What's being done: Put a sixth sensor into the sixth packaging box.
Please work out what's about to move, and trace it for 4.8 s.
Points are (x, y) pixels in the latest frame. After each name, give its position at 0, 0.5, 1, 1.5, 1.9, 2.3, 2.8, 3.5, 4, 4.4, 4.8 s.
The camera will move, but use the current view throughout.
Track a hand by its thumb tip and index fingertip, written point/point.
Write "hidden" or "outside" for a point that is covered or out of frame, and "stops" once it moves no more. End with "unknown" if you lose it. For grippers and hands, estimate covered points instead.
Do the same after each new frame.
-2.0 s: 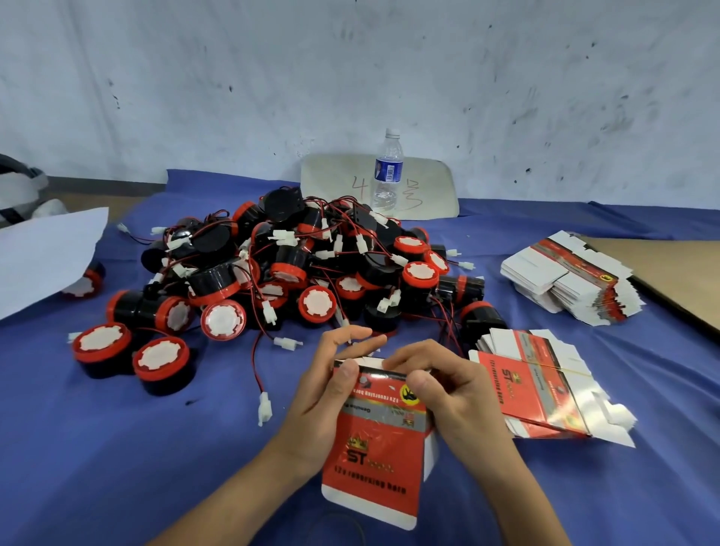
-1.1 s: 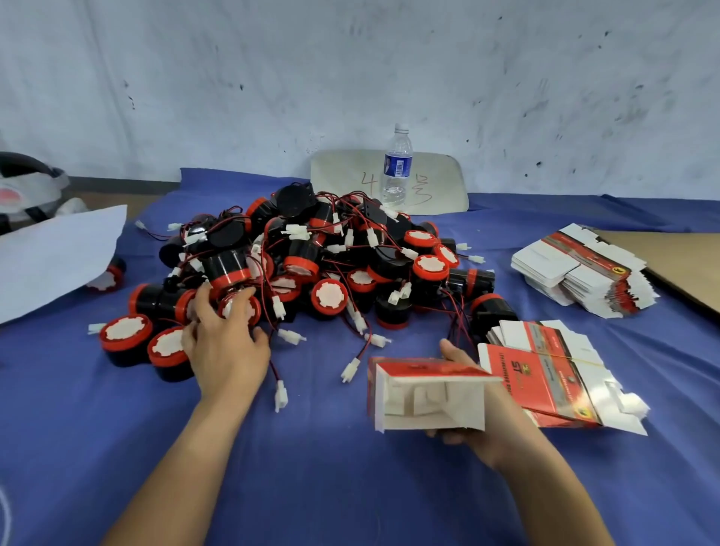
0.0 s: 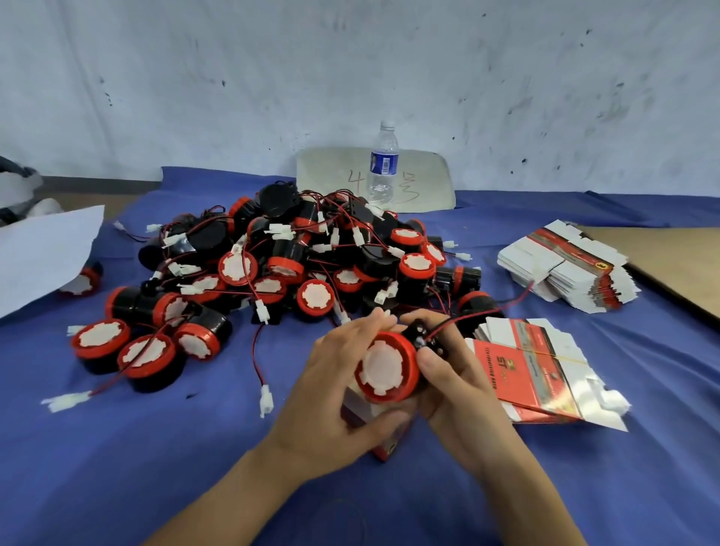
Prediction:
red and white packaging box: (379, 426) (383, 416) (383, 383) (393, 369) (399, 373) (395, 372) (400, 381) (395, 367) stops
red and black wired sensor: (388, 364) (384, 362) (375, 391) (380, 366) (386, 369) (389, 372) (396, 379) (394, 368) hidden hidden hidden
left hand: (407, 395)/(382, 306) (396, 389)/(386, 311) (402, 404)/(398, 315) (390, 379)/(391, 364) (397, 387)/(398, 346) (402, 391)/(395, 326) (410, 399)/(399, 330) (395, 385)/(386, 324) (395, 389)/(407, 342) (392, 387)/(402, 338) (387, 397)/(412, 355)
right hand: (412, 350)/(396, 321) (363, 397)/(400, 317) (385, 390)/(389, 383) (406, 367)/(406, 376) (460, 327)/(463, 314) (425, 367)/(405, 327) (419, 359)/(426, 359) (396, 370)/(399, 380) (391, 390)/(398, 360) (406, 370)/(391, 343) (415, 366)/(408, 339)

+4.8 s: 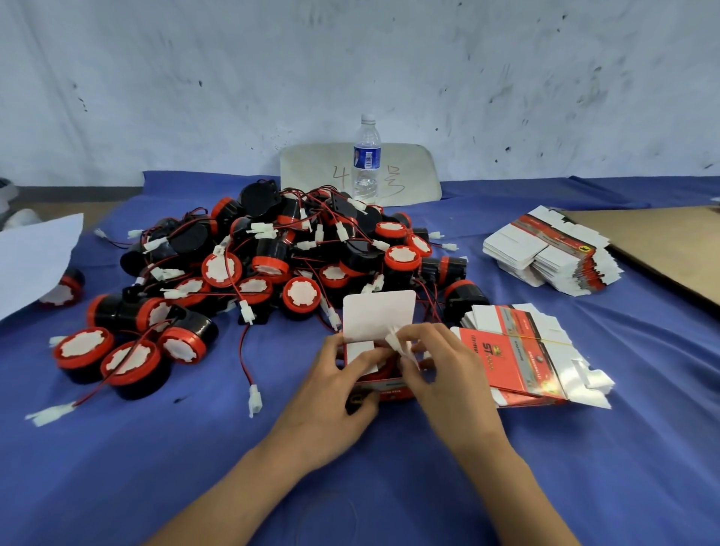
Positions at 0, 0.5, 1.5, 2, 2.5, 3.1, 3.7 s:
red and white packaging box: (380, 362) (384, 362) (378, 361) (390, 363) (399, 370) (401, 365) (386, 364)
left hand: (376, 390)/(397, 347) (371, 384)/(377, 351) (377, 378)/(395, 351) (381, 394)/(401, 355) (408, 394)/(413, 365) (408, 401)/(411, 368) (386, 374)/(379, 336)
right hand: (402, 358)/(394, 331) (412, 356)/(403, 317) (392, 360)/(385, 364) (381, 349)/(373, 351) (386, 338)/(400, 350) (396, 351)/(395, 344) (381, 366)/(377, 352)

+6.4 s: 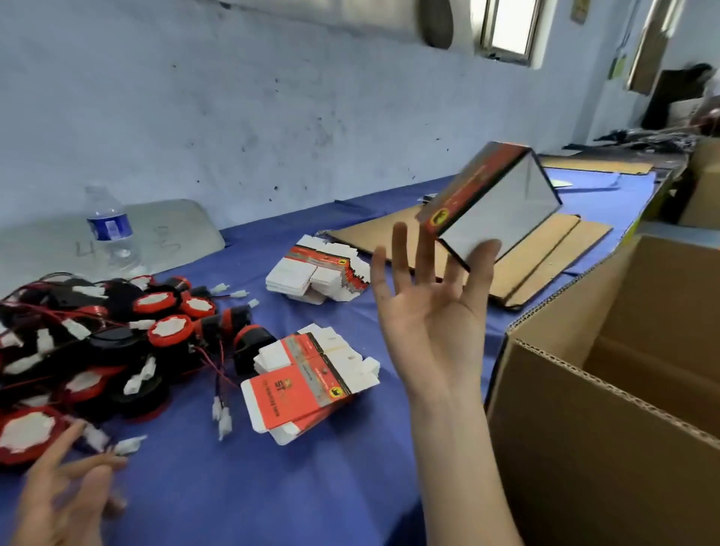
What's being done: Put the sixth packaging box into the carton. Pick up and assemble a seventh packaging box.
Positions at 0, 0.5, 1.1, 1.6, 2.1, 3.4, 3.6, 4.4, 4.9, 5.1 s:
red and white packaging box: (492, 205) (598, 311) hidden hidden hidden hidden hidden hidden hidden hidden
red and white packaging box: (309, 379) (309, 379) (306, 383) (305, 373) (320, 326) (316, 334) (320, 328) (310, 317) (353, 325) (368, 340)
right hand: (476, 239)/(443, 223) (570, 263)/(535, 251) (312, 425)/(307, 353) (325, 400)/(314, 364) (351, 309)/(341, 311) (330, 297)/(317, 293) (339, 288)/(330, 283) (348, 277)/(339, 274) (373, 279)/(362, 268) (387, 288)/(372, 280)

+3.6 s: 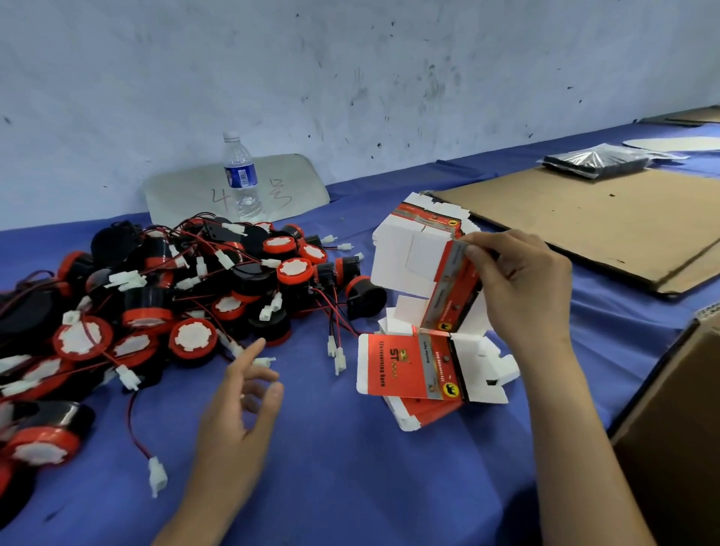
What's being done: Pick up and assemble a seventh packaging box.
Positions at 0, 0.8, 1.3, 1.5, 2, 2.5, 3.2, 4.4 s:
red and white packaging box: (448, 284) (440, 271) (490, 285) (504, 303) (476, 307) (266, 344) (283, 353) (231, 350)
left hand: (283, 376)/(266, 340) (499, 401)/(463, 338) (500, 396)/(462, 332) (495, 388)/(457, 330) (452, 368)/(455, 324) (265, 377)/(271, 358) (238, 363)/(229, 299) (298, 376)/(242, 330)
right hand: (471, 244)/(460, 238) (483, 233)/(475, 228) (515, 237)/(501, 224) (528, 250)/(509, 239) (506, 257)/(498, 246) (301, 302)/(294, 310) (325, 324)/(327, 272) (301, 296)/(276, 293)

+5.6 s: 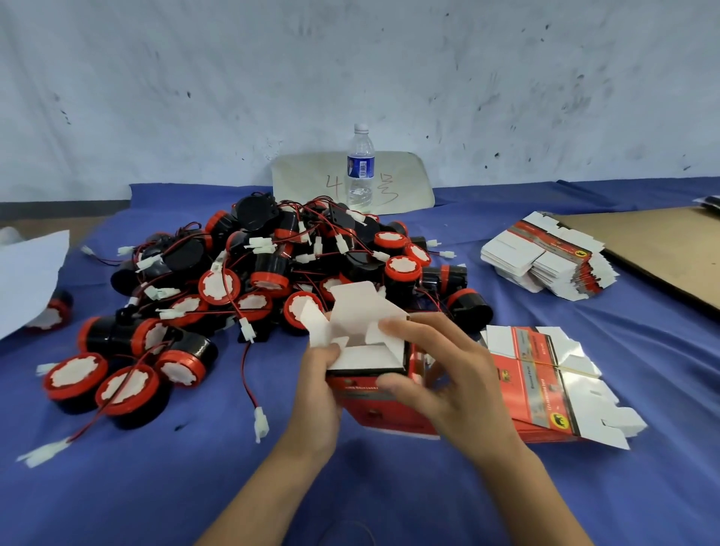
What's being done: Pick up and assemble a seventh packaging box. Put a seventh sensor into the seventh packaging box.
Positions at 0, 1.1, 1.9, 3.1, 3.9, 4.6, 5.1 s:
red and white packaging box: (377, 366) (390, 396) (408, 374) (393, 362) (402, 392) (411, 388) (399, 364)
red and black wired sensor: (300, 312) (300, 312) (300, 312) (304, 313) (346, 328) (406, 354) (414, 359)
left hand: (337, 347)/(380, 331) (354, 335)/(390, 347) (427, 395)/(375, 294) (315, 345)/(307, 312) (352, 338)/(358, 306) (420, 370)/(400, 312) (433, 400)/(367, 291)
right hand: (380, 362)/(381, 317) (401, 349)/(383, 347) (442, 330)/(410, 356) (378, 395)/(345, 359) (444, 332)/(438, 291) (397, 385)/(417, 324) (391, 384)/(422, 369)

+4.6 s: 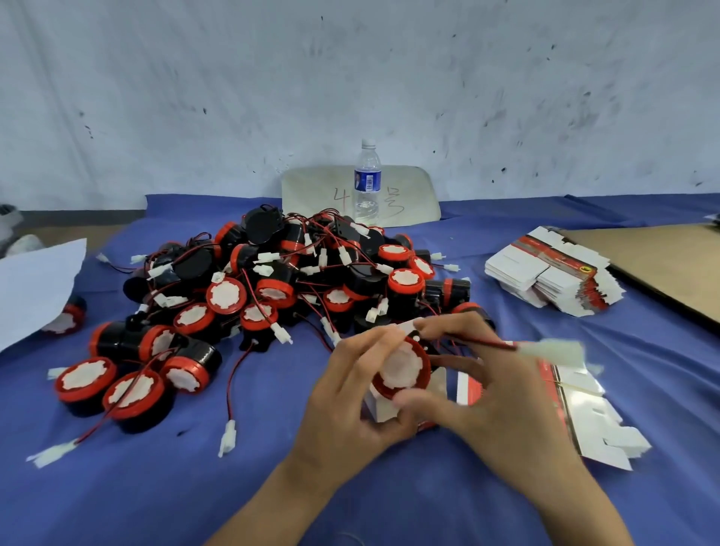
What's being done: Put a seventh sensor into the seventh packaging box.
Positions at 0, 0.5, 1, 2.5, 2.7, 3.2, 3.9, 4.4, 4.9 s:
red and white packaging box: (407, 400) (397, 376) (397, 369) (408, 375) (408, 376) (406, 374) (412, 374) (407, 374) (418, 378)
red and black wired sensor: (402, 366) (412, 372) (391, 383) (397, 381) (400, 383) (399, 383) (403, 378) hidden hidden
left hand: (417, 382)/(398, 324) (430, 413)/(366, 303) (414, 403)/(417, 343) (419, 400)/(408, 387) (422, 398)/(410, 388) (423, 396)/(414, 365) (413, 389)/(395, 330) (402, 388)/(409, 346) (445, 414)/(437, 389)
right hand: (391, 396)/(413, 336) (390, 396)/(420, 381) (399, 383)/(390, 385) (433, 352)/(436, 351) (429, 360)/(426, 362) (417, 367)/(418, 376) (413, 377)/(421, 399) (407, 377)/(420, 368) (458, 340)/(454, 327)

